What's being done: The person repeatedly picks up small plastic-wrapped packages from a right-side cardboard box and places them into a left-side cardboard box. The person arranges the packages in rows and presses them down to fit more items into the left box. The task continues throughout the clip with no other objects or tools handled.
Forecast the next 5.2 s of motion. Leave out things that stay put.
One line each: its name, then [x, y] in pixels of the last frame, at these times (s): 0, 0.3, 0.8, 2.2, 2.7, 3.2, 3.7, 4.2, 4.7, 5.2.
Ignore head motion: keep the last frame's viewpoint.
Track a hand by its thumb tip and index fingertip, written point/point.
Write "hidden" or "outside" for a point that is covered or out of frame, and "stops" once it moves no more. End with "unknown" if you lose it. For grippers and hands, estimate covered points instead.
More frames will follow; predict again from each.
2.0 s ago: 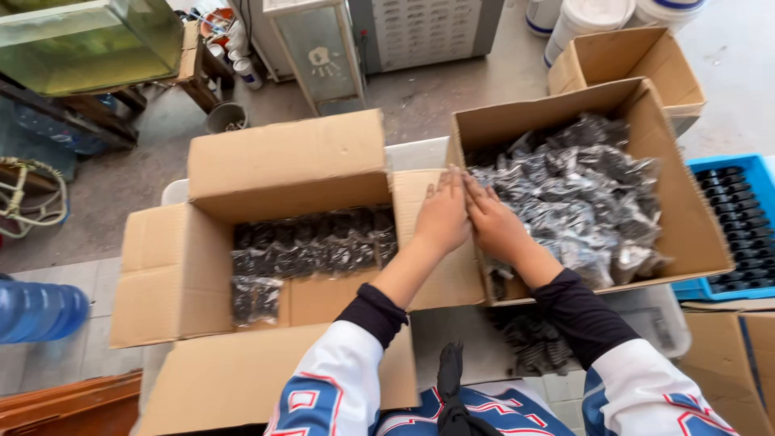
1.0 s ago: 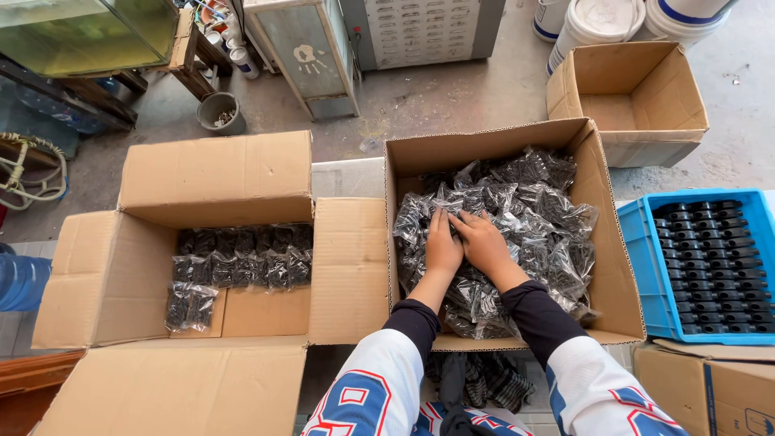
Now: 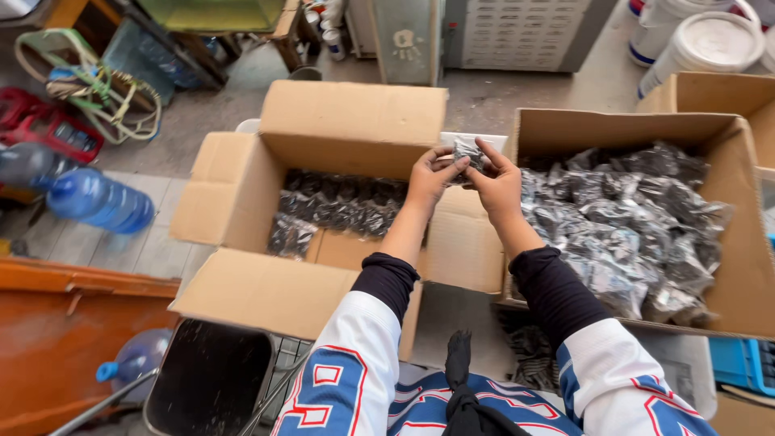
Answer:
small clear bag of black parts: [465, 161] [356, 176] [301, 237] [311, 244] stops
left hand: [480, 154]/[462, 140] [355, 179]/[343, 162] [297, 250]/[292, 239] [287, 249]/[302, 222] [287, 251]/[306, 228] [295, 266]/[300, 239] [297, 266]/[304, 248] [298, 265]/[308, 249] [327, 259]/[333, 219] [519, 258]/[536, 201]
right hand: [460, 166]/[476, 137] [343, 191]/[344, 161] [291, 243]/[286, 229] [305, 237]/[292, 232] [299, 239]/[297, 230] [308, 253]/[288, 236] [317, 258]/[295, 247] [319, 258]/[294, 249] [339, 249]/[325, 227] [534, 252]/[528, 221]

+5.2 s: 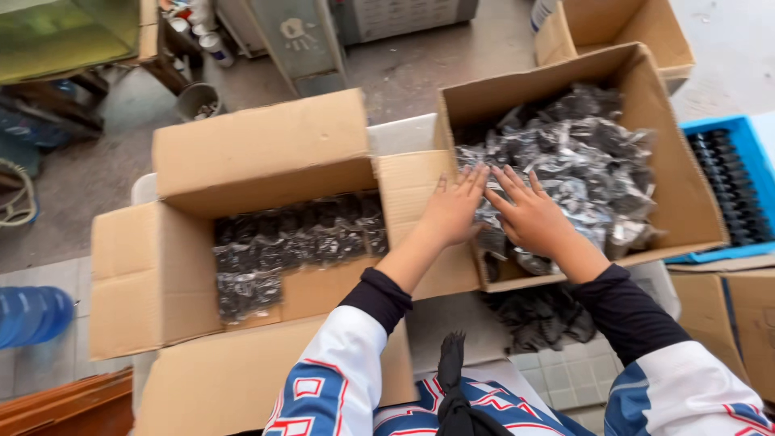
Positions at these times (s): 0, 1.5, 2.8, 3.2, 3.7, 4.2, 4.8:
small clear bag of black parts: hidden [543, 179] [298, 248] [300, 272] [291, 285] stops
left hand: [489, 236]/[488, 175] [572, 206]/[546, 178] [288, 292]/[272, 252] [276, 299]/[268, 261] [275, 324]/[273, 281] [274, 318]/[284, 289] [277, 319]/[284, 290]
right hand: [500, 224]/[485, 196] [563, 200]/[563, 174] [288, 276]/[278, 245] [285, 291]/[280, 266] [272, 297]/[265, 283] [292, 294]/[277, 284] [297, 296]/[272, 289]

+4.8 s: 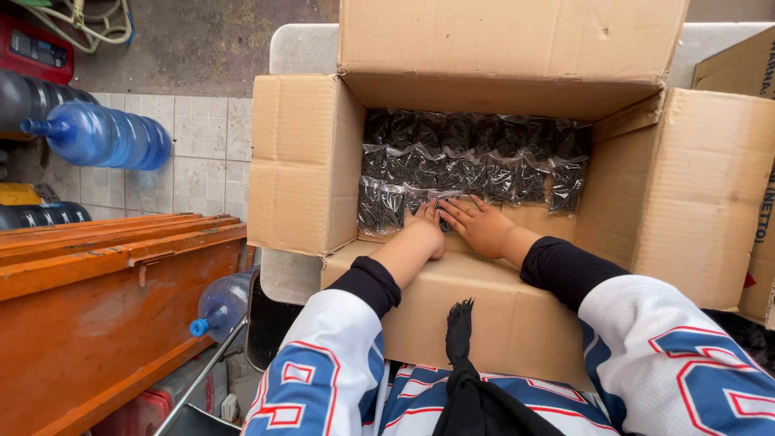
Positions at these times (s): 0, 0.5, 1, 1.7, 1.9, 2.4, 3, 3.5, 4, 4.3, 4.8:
small clear bag of black parts: hidden hidden hidden hidden outside outside [707, 179] [502, 191] [466, 218] stops
left hand: [434, 250]/[441, 217] [445, 247]/[447, 209] outside outside outside outside outside/[726, 175] [514, 251]/[526, 194] [459, 272]/[469, 214] [459, 261]/[464, 210] [450, 241]/[477, 220]
right hand: [471, 236]/[439, 218] [481, 236]/[445, 212] outside outside outside outside [768, 238]/outside [512, 247]/[510, 191] [484, 258]/[465, 210] [479, 250]/[463, 203] [494, 249]/[466, 233]

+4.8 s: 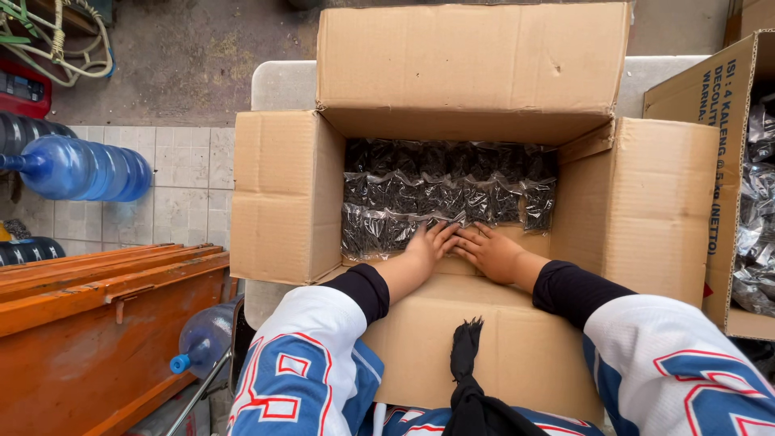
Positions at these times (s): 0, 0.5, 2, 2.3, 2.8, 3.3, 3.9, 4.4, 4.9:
small clear bag of black parts: hidden hidden hidden hidden hidden outside outside outside [644, 194]
left hand: [437, 261]/[462, 239] [425, 262]/[454, 243] [590, 259]/[617, 226] outside outside outside outside outside [629, 244]/[651, 183]
right hand: [479, 267]/[451, 253] [481, 266]/[452, 250] [638, 261]/[620, 212] outside outside outside outside outside [630, 242]/[666, 204]

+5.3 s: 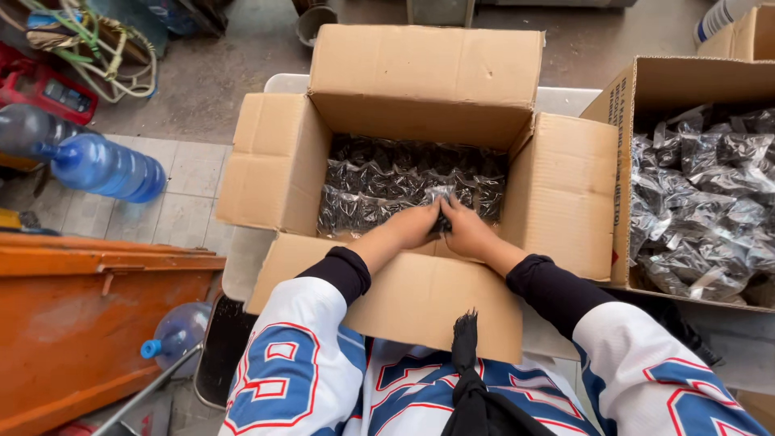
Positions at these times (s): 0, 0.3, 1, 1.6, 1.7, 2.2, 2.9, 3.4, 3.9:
small clear bag of black parts: [442, 207] [430, 217] [431, 222] [430, 226] stops
left hand: [444, 244]/[444, 201] [418, 253]/[429, 212] [419, 245]/[429, 219] [424, 248]/[439, 212] [423, 252]/[437, 213] [417, 257]/[432, 216] [424, 246]/[435, 214] [545, 191]/[561, 151] [636, 177]/[651, 145]
right hand: [442, 239]/[435, 202] [443, 252]/[430, 214] [443, 240]/[432, 224] [445, 243]/[431, 230] [445, 246]/[431, 236] [446, 247]/[432, 235] [450, 243]/[434, 230] [589, 195]/[565, 167] [681, 198]/[662, 155]

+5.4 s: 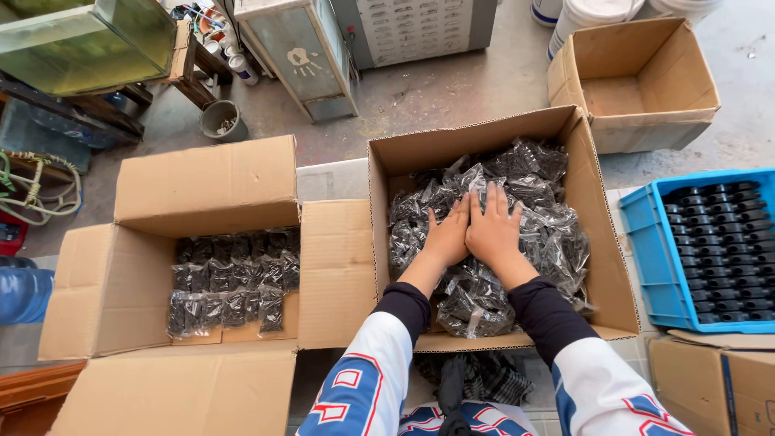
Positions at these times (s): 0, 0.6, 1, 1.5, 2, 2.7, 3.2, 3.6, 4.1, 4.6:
small clear bag of black parts: [473, 189] [421, 188] [256, 241] [254, 303] [264, 311] [277, 305] [284, 303] [281, 303] [277, 301] hidden
left hand: [476, 247]/[470, 198] [430, 222]/[422, 183] [277, 272]/[254, 244] [254, 337]/[256, 294] [251, 344]/[268, 309] [264, 313]/[275, 301] [278, 334]/[285, 290] [275, 333]/[284, 292] [274, 327]/[285, 289] [378, 256]/[378, 212]
right hand: [476, 229]/[473, 195] [434, 231]/[431, 196] [276, 257]/[269, 237] [258, 315]/[257, 285] [262, 312]/[266, 305] [293, 323]/[292, 305] [292, 322]/[293, 301] [292, 324]/[292, 300] [282, 315]/[283, 295] [404, 254]/[372, 219]

